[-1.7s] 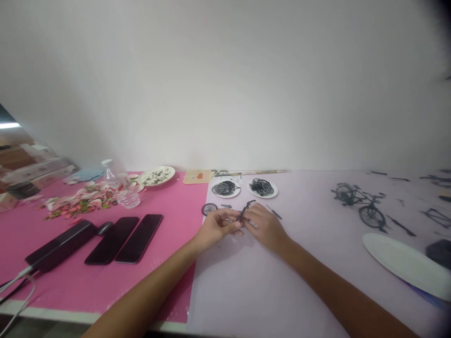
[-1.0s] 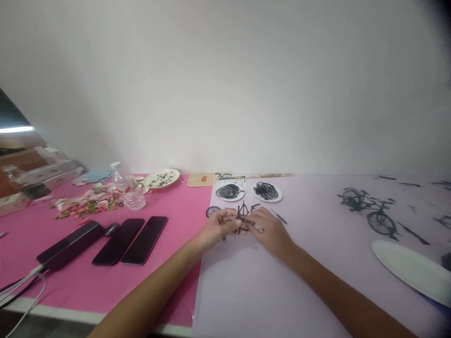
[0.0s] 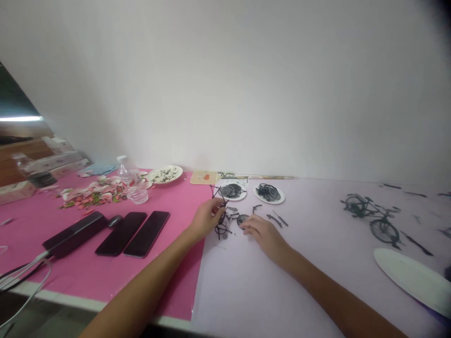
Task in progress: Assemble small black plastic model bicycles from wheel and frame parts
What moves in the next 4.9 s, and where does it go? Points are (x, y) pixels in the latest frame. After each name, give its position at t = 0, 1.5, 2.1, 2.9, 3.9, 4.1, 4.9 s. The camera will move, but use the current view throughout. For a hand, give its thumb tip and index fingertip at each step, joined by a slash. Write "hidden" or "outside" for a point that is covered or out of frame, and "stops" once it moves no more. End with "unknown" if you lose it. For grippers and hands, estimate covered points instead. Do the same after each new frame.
black model bicycle frame: (221, 210) (222, 209) (222, 209) (223, 209) (225, 211) (226, 210) (233, 212)
tiny black plastic bicycle part: hidden hidden hidden (275, 240) (273, 240) (271, 238) (245, 220)
left hand: (226, 208)/(225, 204) (224, 209)/(227, 205) (226, 210)/(228, 206) (226, 210)/(228, 207) (227, 212)/(229, 209) (228, 214)/(231, 210) (231, 217)/(236, 214)
right hand: (247, 227)/(240, 229) (240, 233)/(233, 228) (240, 232)/(234, 229) (271, 203)/(266, 200) (276, 244)/(276, 236) (273, 239)/(274, 238) (249, 222)/(245, 219)

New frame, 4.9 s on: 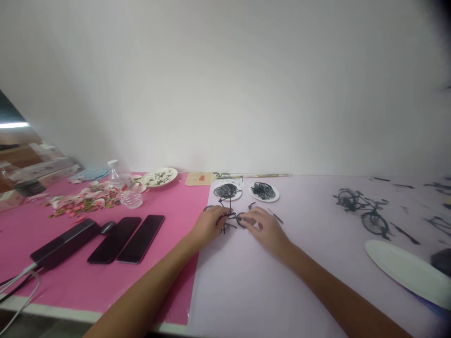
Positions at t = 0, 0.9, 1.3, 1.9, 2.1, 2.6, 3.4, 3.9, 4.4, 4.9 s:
black model bicycle frame: (228, 212) (229, 212) (228, 211) (228, 210) (228, 210) (228, 209) (227, 210) (229, 210) (243, 214) (238, 216)
left hand: (226, 217)/(231, 214) (231, 222)/(237, 218) (230, 224)/(234, 225) (230, 224)/(231, 228) (229, 224)/(230, 227) (230, 221)/(231, 224) (232, 223)/(232, 227) (234, 222)/(236, 220) (238, 226)/(242, 226) (234, 217)/(241, 217)
right hand: (244, 221)/(240, 218) (243, 220)/(241, 214) (241, 224)/(239, 219) (243, 224)/(239, 221) (241, 225)/(238, 220) (243, 221)/(243, 217) (243, 222)/(241, 221) (243, 223)/(243, 217) (249, 215)/(246, 201) (248, 215)/(247, 218)

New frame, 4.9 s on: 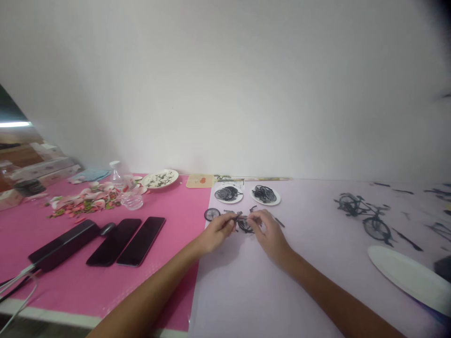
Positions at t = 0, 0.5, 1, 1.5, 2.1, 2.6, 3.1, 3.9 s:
black model bicycle frame: (240, 220) (238, 226) (236, 228) (235, 228) (233, 226) stops
left hand: (236, 221)/(243, 220) (236, 216)/(239, 230) (235, 219)/(237, 232) (233, 223)/(234, 235) (233, 225)/(231, 235) (235, 225)/(232, 234) (237, 225)/(233, 228) (236, 226)/(230, 228)
right hand: (250, 219)/(249, 221) (243, 226)/(241, 229) (242, 229)/(240, 231) (239, 233)/(239, 235) stops

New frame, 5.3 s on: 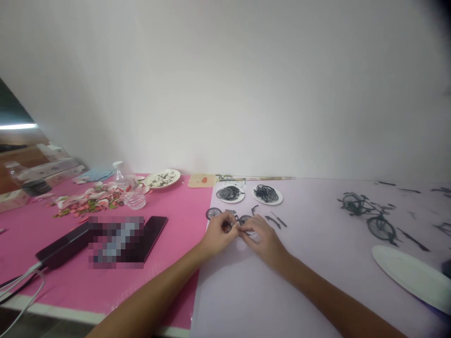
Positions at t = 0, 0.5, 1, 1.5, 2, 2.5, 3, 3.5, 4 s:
left hand: (237, 226)/(236, 226) (243, 232)/(237, 227) (242, 229)/(239, 226) (244, 227)/(245, 221) (245, 226)/(244, 224) (242, 226)/(242, 224) (241, 225)/(240, 224) (239, 223)/(240, 214) (238, 222)/(240, 220)
right hand: (241, 231)/(242, 234) (243, 230)/(243, 231) (244, 230)/(245, 233) (245, 227)/(247, 232) (244, 228)/(246, 233) (244, 228)/(244, 232) (244, 227)/(244, 229) stops

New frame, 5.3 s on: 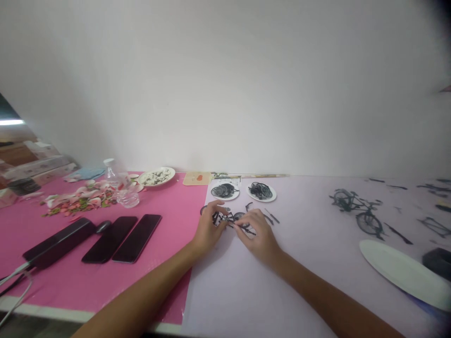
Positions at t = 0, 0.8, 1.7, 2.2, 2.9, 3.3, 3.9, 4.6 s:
left hand: (224, 220)/(223, 204) (226, 221)/(229, 214) (233, 224)/(234, 223) (232, 222)/(233, 220) (236, 225)/(235, 222) (233, 220)/(230, 215) (210, 217)/(215, 212) (209, 210)/(215, 206)
right hand: (239, 226)/(238, 227) (239, 224)/(238, 226) (237, 227)/(234, 223) (239, 223)/(237, 217) (258, 204)/(251, 213) (238, 217)/(234, 216) (244, 212)/(240, 215) (239, 217)/(237, 221)

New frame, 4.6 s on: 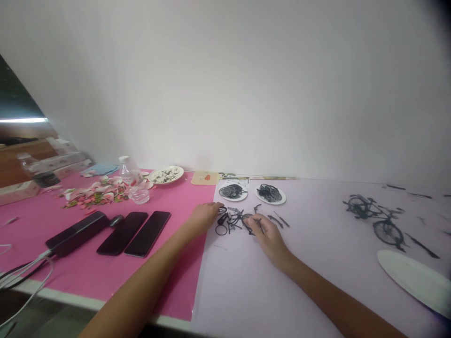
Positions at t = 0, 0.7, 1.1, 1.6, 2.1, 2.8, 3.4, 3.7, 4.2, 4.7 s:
black model bicycle frame: (233, 219) (234, 219) (235, 219) (237, 218) (233, 221) (233, 222) (232, 222) (232, 222) (246, 220) (246, 220)
small black screwdriver: (276, 222) (276, 222) (276, 222) (276, 222) (276, 222) (276, 222) (276, 219) (275, 219) (261, 214) (257, 213)
left hand: (218, 210)/(223, 207) (213, 220)/(220, 217) (222, 222)/(233, 224) (230, 221)/(239, 216) (237, 240)/(242, 220) (237, 239)/(241, 222) (237, 235)/(241, 222) (237, 235)/(241, 223) (246, 224)/(248, 221) (249, 227)/(247, 219)
right hand: (249, 219)/(246, 223) (252, 220)/(251, 225) (252, 220)/(250, 224) (255, 216)/(253, 221) (275, 200)/(269, 196) (272, 202)/(266, 202) (269, 218)/(270, 218) (269, 213)/(270, 216) (250, 217)/(249, 216) (249, 219)/(250, 221)

